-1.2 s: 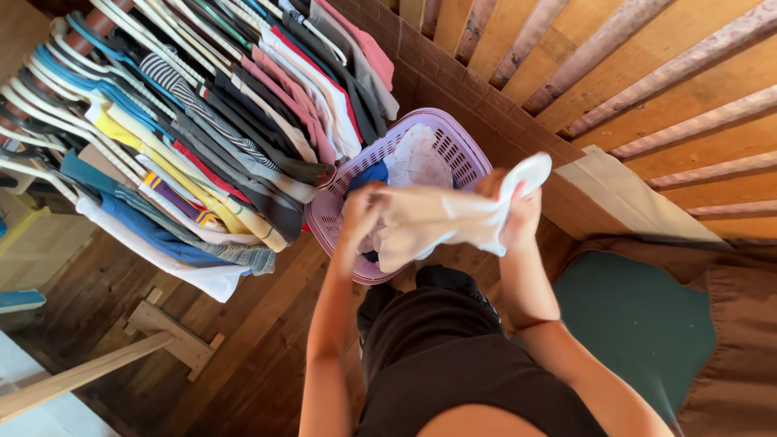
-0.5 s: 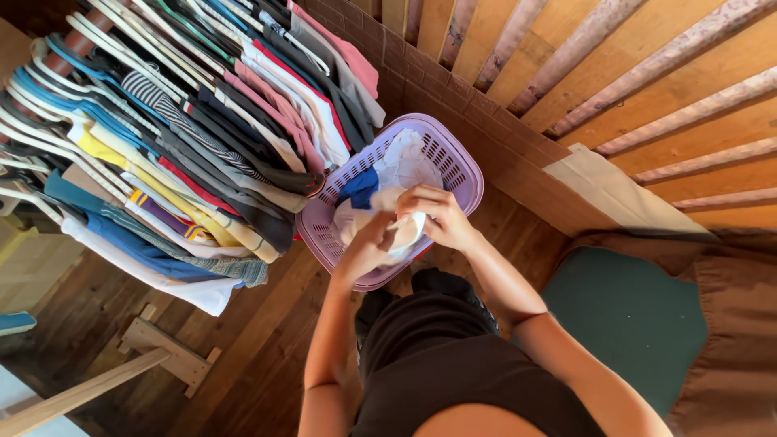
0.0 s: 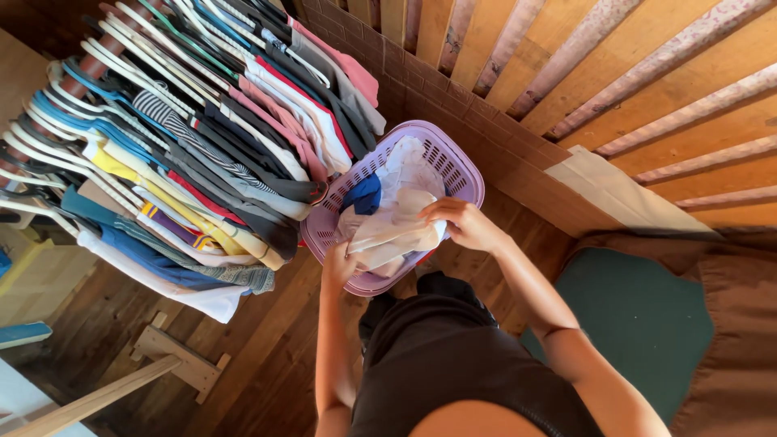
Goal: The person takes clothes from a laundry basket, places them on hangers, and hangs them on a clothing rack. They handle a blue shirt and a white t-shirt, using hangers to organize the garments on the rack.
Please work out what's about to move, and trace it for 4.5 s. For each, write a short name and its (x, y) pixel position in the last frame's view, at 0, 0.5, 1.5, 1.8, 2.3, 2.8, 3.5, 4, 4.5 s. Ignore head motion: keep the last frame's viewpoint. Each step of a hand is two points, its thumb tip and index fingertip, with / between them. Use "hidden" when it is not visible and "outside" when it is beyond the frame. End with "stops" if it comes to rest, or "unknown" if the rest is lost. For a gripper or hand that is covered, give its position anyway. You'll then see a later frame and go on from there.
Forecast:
white t-shirt: (395, 232) (398, 250) (410, 221) (385, 240) (404, 213) (399, 210) (378, 197) (302, 260) (167, 433)
left hand: (355, 256)/(360, 239) (393, 258)/(386, 255) (377, 271)/(380, 256) (345, 253)/(350, 237) (321, 243)/(321, 231) (279, 243)/(283, 235) (261, 283)/(241, 289) (105, 347)/(103, 375) outside
right hand: (444, 221)/(426, 226) (396, 258)/(388, 250) (433, 194)/(433, 191) (421, 227)/(422, 215) (483, 170)/(469, 163) (516, 114)/(500, 113) (508, 57)/(501, 57) (466, 40)/(445, 54) (272, 237)/(257, 254)

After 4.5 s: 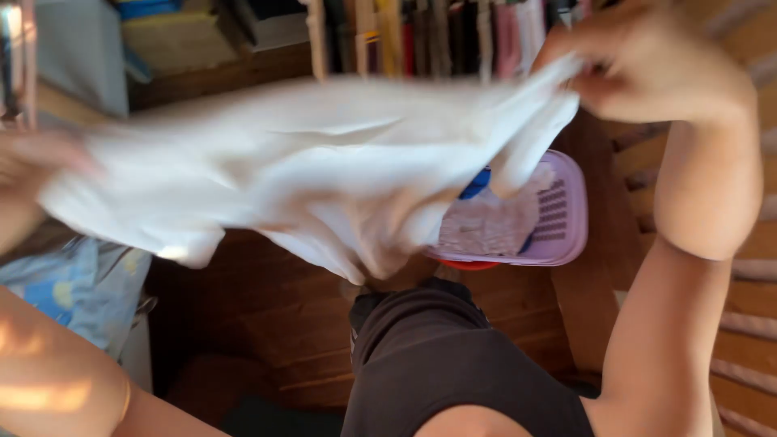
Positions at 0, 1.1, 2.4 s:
white t-shirt: (328, 164) (214, 216) (218, 184)
left hand: (108, 193)/(125, 187) (77, 219)/(106, 192) (126, 207)/(148, 195)
right hand: (536, 94)/(511, 97) (343, 153)/(326, 155) (293, 123)/(289, 126)

